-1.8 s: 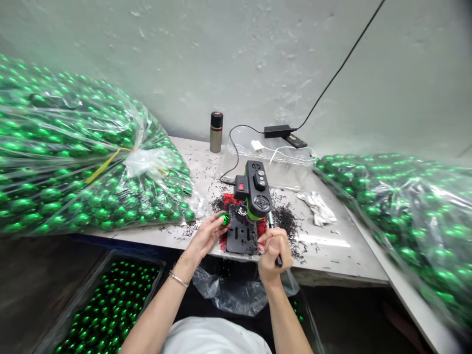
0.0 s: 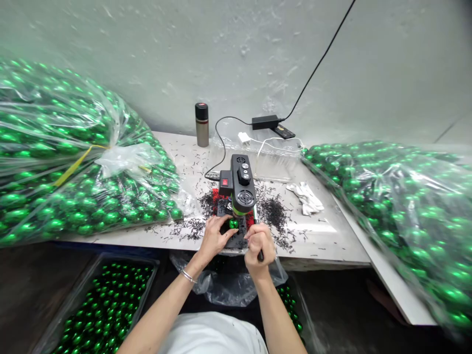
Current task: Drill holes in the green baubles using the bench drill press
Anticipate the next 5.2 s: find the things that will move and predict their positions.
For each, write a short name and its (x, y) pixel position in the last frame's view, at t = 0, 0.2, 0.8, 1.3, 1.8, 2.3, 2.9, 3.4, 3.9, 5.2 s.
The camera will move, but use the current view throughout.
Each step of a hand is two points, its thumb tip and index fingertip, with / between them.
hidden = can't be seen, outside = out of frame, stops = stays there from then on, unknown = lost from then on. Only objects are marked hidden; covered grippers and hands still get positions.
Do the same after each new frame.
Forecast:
shiny green bauble: (233, 224) (233, 224) (233, 224) (221, 275) hidden hidden hidden hidden hidden hidden
shiny green bauble: hidden hidden hidden hidden hidden (193, 213) (226, 223) (233, 224) (234, 224) (228, 278)
left hand: (236, 229)/(234, 218) (237, 229)/(233, 219) (237, 228)/(234, 219) (224, 265)/(225, 254) (177, 190)/(181, 186) (200, 213)/(199, 205) (233, 225)/(229, 217) (235, 228)/(235, 218) (236, 229)/(235, 219) (220, 251)/(221, 239)
right hand: (255, 236)/(249, 247) (254, 241)/(246, 248) (254, 240)/(247, 248) (262, 230)/(253, 245) (262, 230)/(253, 245) (259, 231)/(251, 247) (257, 232)/(251, 245) (257, 232)/(250, 246) (254, 241)/(247, 248) (262, 227)/(252, 239)

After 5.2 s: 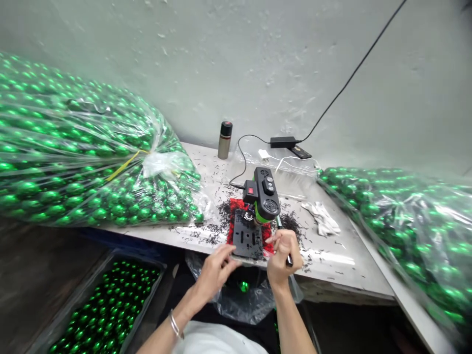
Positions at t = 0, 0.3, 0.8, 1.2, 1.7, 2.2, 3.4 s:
shiny green bauble: hidden hidden hidden (229, 221) (245, 234) stops
black drill press lever: (285, 249) (284, 249) (283, 251) (281, 250) (286, 247) (281, 253) (296, 240)
left hand: (237, 258)/(238, 247) (199, 198)/(204, 195) (208, 200)/(209, 193) (231, 219)/(231, 216) (247, 238)/(247, 228) (252, 237)/(249, 228) (253, 241)/(249, 230)
right hand: (284, 237)/(273, 248) (284, 239)/(272, 250) (280, 242)/(271, 254) (280, 242)/(270, 254) (283, 236)/(274, 248) (279, 244)/(269, 252) (292, 225)/(282, 240)

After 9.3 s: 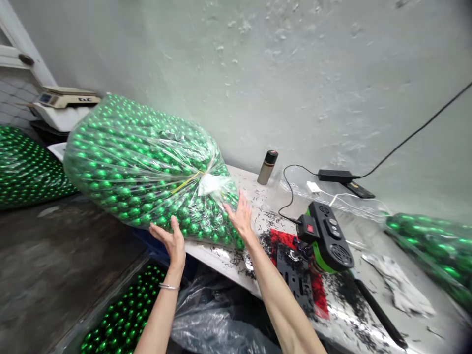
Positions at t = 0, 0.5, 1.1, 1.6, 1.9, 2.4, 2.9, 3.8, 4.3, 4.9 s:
shiny green bauble: hidden hidden hidden hidden hidden hidden (261, 247) (270, 262) (280, 302) (295, 309)
large bag of green baubles with yellow tie: (151, 172) (150, 170) (151, 173) (148, 171) (151, 171) (154, 165) (211, 184) stops
clear plastic collection bag: (218, 315) (218, 315) (218, 315) (218, 315) (218, 315) (218, 315) (270, 339) (255, 335) (250, 335) (250, 335)
left hand: (175, 216)/(152, 222) (185, 208)/(158, 216) (134, 197)/(110, 213) (143, 187)/(113, 195) (148, 194)/(119, 200) (178, 206)/(148, 203) (254, 237)/(255, 235) (277, 268)/(274, 257) (286, 298)/(290, 301) (296, 320)/(300, 300)
right hand: (225, 202)/(241, 189) (227, 192)/(224, 191) (233, 202)/(227, 199) unknown

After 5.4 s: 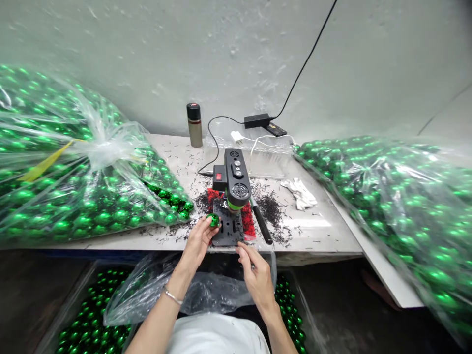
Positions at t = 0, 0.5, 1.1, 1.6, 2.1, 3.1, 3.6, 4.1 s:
shiny green bauble: (214, 221) (225, 220) (227, 222) (230, 223) (231, 223) hidden hidden hidden
shiny green bauble: hidden hidden hidden hidden hidden hidden (190, 215) (209, 220)
black drill press lever: (262, 224) (262, 224) (263, 223) (254, 238) stops
left hand: (214, 218)/(212, 218) (228, 222)/(224, 215) (230, 226)/(228, 218) (233, 226)/(231, 217) (232, 226)/(231, 218) (189, 212)/(188, 211) (192, 212)/(194, 207) (217, 218)/(214, 213)
right hand: (242, 251)/(236, 244) (243, 258)/(235, 250) (261, 232)/(269, 210) (251, 232)/(244, 239) unknown

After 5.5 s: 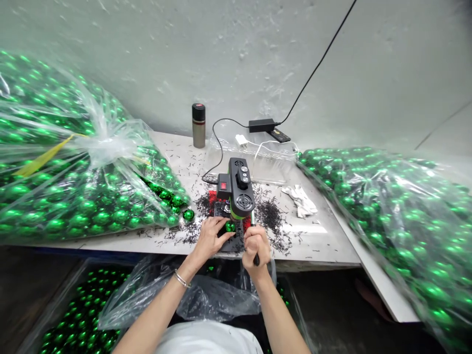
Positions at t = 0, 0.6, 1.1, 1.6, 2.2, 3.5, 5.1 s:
shiny green bauble: (230, 226) (231, 225) (217, 251) (205, 301) stops
shiny green bauble: (189, 214) (189, 214) (197, 214) (207, 214) (228, 226) (224, 223) hidden
black drill press lever: (255, 248) (251, 247) (264, 237) (263, 238) (264, 239) (267, 230) (275, 201)
clear plastic collection bag: (188, 291) (188, 291) (188, 291) (188, 291) (188, 291) (188, 291) (192, 300)
left hand: (232, 230)/(231, 221) (233, 230)/(231, 220) (203, 228)/(200, 215) (210, 214)/(208, 209) (230, 231)/(229, 221) (227, 228)/(225, 219) (195, 336)/(203, 306)
right hand: (254, 241)/(246, 248) (249, 242)/(242, 249) (259, 230)/(250, 244) (259, 230)/(250, 244) (260, 228)/(252, 243) (262, 226)/(253, 238) unknown

